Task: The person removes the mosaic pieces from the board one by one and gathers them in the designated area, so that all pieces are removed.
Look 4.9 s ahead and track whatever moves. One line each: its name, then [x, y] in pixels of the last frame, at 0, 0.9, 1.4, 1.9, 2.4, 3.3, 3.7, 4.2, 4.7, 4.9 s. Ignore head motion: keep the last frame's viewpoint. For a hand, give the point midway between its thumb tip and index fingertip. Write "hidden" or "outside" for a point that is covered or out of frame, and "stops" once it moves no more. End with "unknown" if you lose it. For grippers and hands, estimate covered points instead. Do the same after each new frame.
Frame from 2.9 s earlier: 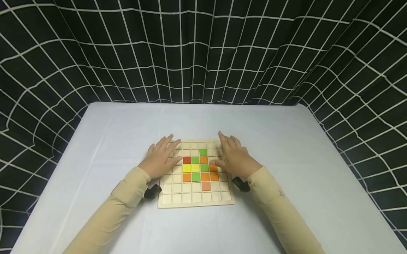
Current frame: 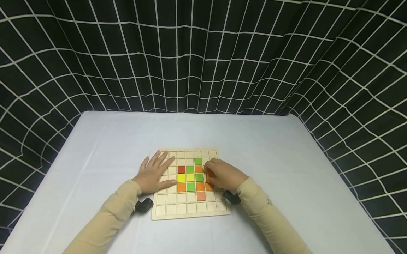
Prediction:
orange square tile: [209, 176] [230, 155] stops
orange square tile: [209, 186] [209, 186] [209, 186] [209, 186] [209, 186] [210, 185] [209, 184] [209, 184] [215, 172] [221, 166]
right hand: [210, 177] [231, 155] [233, 160] [232, 160] [221, 166] [212, 188] [211, 188] [211, 189] [216, 174] [223, 168]

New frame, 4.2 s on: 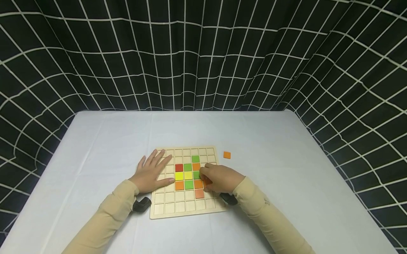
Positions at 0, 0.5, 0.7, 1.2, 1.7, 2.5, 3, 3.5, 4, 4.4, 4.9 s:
orange square tile: [207, 181] [212, 169] [218, 163] [234, 152] [237, 153] stops
right hand: [208, 186] [214, 171] [220, 165] [236, 155] [239, 156] [239, 157] [239, 156] [225, 162] [203, 186] [199, 194] [200, 196]

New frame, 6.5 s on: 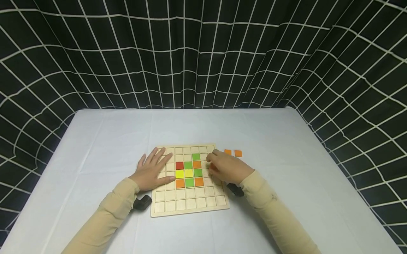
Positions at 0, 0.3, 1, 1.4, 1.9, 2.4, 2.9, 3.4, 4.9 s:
salmon pink square tile: [213, 167] [231, 152] [250, 148] [250, 150] stops
right hand: [213, 166] [231, 155] [252, 151] [251, 153] [248, 148] [229, 151] [208, 158] [201, 158] [203, 155]

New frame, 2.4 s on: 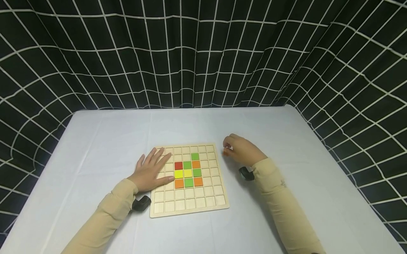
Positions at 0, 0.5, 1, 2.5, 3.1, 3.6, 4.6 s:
green square tile: [195, 157] [195, 157] [195, 157] [199, 154] [230, 140] [255, 145] [261, 148]
right hand: [228, 150] [207, 158] [200, 158] [202, 154] [233, 141] [260, 147] [263, 149]

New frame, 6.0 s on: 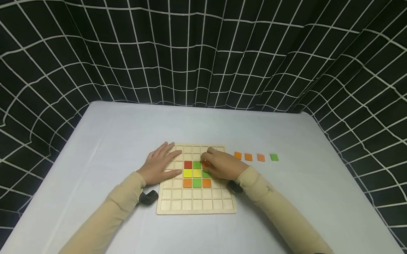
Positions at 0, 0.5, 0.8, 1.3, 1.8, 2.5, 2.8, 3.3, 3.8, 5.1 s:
orange square tile: [205, 164] [206, 163] [223, 160] [241, 166] [240, 169] stops
green square tile: [206, 174] [206, 174] [206, 174] [206, 174] [206, 174] [206, 174] [206, 174] [205, 173] [207, 172] [252, 170]
right hand: [207, 167] [208, 164] [223, 163] [244, 167] [243, 174] [220, 174] [209, 176] [205, 176] [208, 174] [254, 175]

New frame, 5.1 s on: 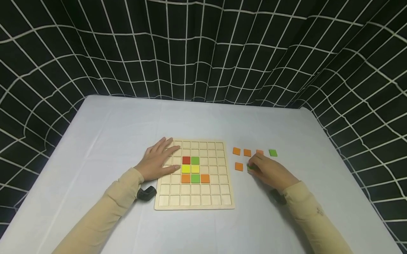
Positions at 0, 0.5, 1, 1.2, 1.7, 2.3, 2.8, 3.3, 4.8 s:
green square tile: [195, 161] [195, 161] [195, 161] [194, 160] [195, 160] [205, 158] [241, 160] [259, 164] hidden
right hand: [253, 171] [228, 166] [199, 161] [197, 161] [196, 161] [208, 159] [242, 165] [259, 168] [212, 161]

